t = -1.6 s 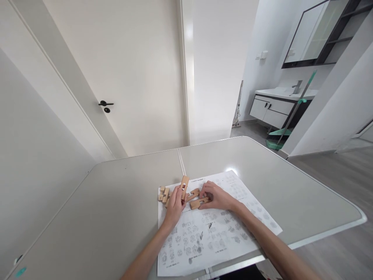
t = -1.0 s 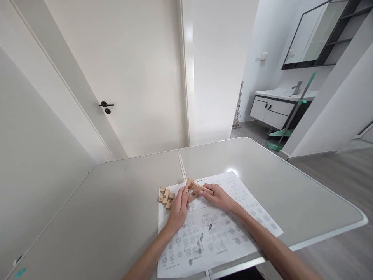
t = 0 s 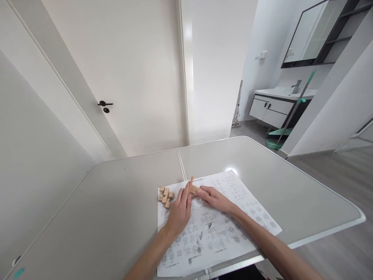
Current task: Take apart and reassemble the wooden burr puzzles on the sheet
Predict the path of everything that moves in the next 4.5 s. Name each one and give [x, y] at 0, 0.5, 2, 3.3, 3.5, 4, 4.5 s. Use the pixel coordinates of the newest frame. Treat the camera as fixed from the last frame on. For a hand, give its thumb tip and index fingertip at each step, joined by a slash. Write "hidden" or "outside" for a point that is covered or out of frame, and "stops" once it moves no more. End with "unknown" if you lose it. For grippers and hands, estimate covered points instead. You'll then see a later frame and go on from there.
large darker wooden cross burr puzzle: [193, 189] [189, 187] [189, 189] [187, 191] [187, 195] [181, 197] [184, 197]
left hand: [190, 196]/[191, 181] [183, 192]/[185, 179] [188, 196]/[192, 183] [175, 186]/[186, 182] [179, 190]/[191, 191] [172, 182]/[178, 194] [177, 185]/[183, 197]
right hand: [198, 191]/[202, 200] [197, 191]/[195, 201] [194, 193]/[196, 202] [195, 191]/[201, 199] [191, 192]/[198, 202] [192, 195]/[192, 193] [196, 188]/[196, 193]

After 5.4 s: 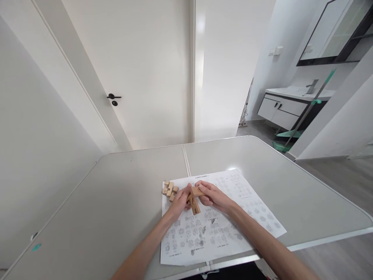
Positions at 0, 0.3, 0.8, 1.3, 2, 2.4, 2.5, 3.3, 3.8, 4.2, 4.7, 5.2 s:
large darker wooden cross burr puzzle: [194, 197] [190, 195] [189, 197] [188, 199] [187, 203] [188, 201] [192, 191] [226, 168] stops
small light wooden burr puzzle: [170, 190] [170, 190] [170, 190] [170, 190] [170, 190] [170, 190] [170, 190] [173, 192] [179, 192] [180, 193] [187, 192] [185, 193]
left hand: [190, 184]/[191, 196] [187, 182]/[189, 195] [187, 182]/[192, 187] [187, 182]/[193, 191] [189, 185]/[195, 191] [188, 183]/[196, 188] [180, 177]/[189, 176] [174, 176]/[178, 177] [175, 191]/[176, 179] [180, 203]/[183, 182] [188, 203]/[186, 186] [190, 192]/[185, 176]
right hand: [199, 185]/[198, 190] [198, 184]/[196, 188] [194, 192]/[197, 193] [195, 198]/[196, 197] [195, 204]/[194, 203] [196, 207]/[194, 214] [198, 195]/[196, 204] [225, 166]/[225, 169] [195, 191]/[195, 185] [186, 203]/[184, 185] [190, 194]/[191, 177] [185, 207]/[183, 186]

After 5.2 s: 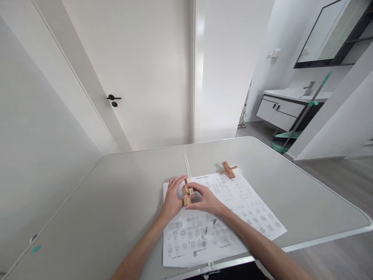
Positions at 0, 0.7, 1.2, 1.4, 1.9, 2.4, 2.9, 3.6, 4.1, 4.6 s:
small light wooden burr puzzle: [188, 194] [190, 185] [188, 183] [188, 182] [187, 182] [187, 183] [185, 183] [188, 185] stops
left hand: [191, 192]/[186, 176] [187, 186]/[191, 183] [189, 187]/[192, 184] [189, 188]/[193, 186] [189, 186]/[190, 185] [188, 187]/[191, 186] [188, 187]/[191, 184] [189, 188]/[191, 190] [188, 185]/[188, 190] [188, 187]/[185, 194]
right hand: [187, 207]/[185, 186] [199, 178]/[197, 175] [193, 184]/[192, 190] [193, 185]/[194, 193] [195, 183]/[189, 177] [195, 187]/[190, 182] [195, 188]/[189, 186] [191, 189]/[194, 181] [189, 191]/[192, 191] [188, 192]/[193, 193]

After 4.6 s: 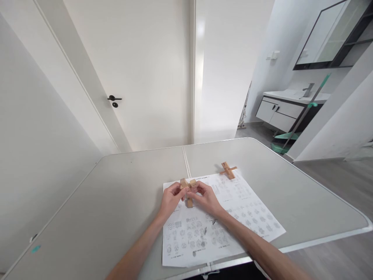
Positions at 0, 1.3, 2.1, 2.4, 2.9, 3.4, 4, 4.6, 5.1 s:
left hand: [188, 188]/[185, 194] [183, 185]/[187, 181] [194, 198]/[188, 181] [194, 197]/[189, 180] [191, 196]/[188, 180] [190, 195]/[186, 179] [192, 196]/[187, 180] [189, 196]/[188, 181] [191, 199]/[189, 182]
right hand: [188, 193]/[192, 194] [194, 185]/[186, 190] [192, 186]/[187, 189] [192, 186]/[186, 189] [194, 188]/[188, 186] [198, 178]/[189, 184] [202, 175]/[201, 193] [194, 184]/[201, 196] [197, 180]/[204, 201]

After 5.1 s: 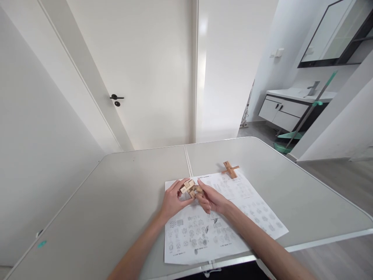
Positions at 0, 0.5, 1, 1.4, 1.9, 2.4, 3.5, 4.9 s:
small light wooden burr puzzle: [189, 189] [192, 191] [191, 191] [191, 193] [188, 188] [189, 189] [216, 171] [216, 169]
left hand: [192, 197]/[190, 180] [193, 198]/[194, 184] [195, 200]/[193, 183] [194, 201]/[194, 185] [193, 196]/[190, 180] [195, 199]/[192, 182] [192, 191]/[190, 184] [172, 175]/[173, 179]
right hand: [198, 179]/[205, 200] [199, 178]/[199, 200] [199, 178]/[190, 197] [196, 181]/[189, 194] [193, 183]/[186, 191] [193, 186]/[190, 190] [215, 169]/[216, 175] [193, 186]/[196, 193]

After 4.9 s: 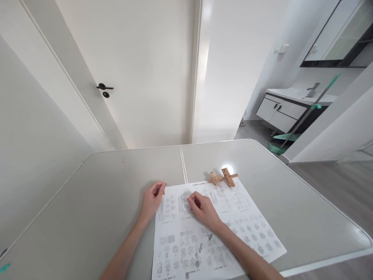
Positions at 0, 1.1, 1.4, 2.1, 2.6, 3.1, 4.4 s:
large darker wooden cross burr puzzle: [228, 177] [228, 177] [228, 177] [228, 176] [209, 189] [188, 197] [191, 202]
left hand: [166, 185]/[167, 188] [164, 187]/[165, 192] [163, 186]/[165, 191] [164, 185]/[165, 188] [182, 194]/[183, 187] [194, 206]/[192, 185] [197, 218]/[196, 186]
right hand: [189, 198]/[192, 206] [191, 196]/[195, 205] [225, 184]/[220, 194] [229, 178]/[230, 182] [214, 197]/[214, 208] [193, 205]/[196, 214] [201, 195]/[204, 207]

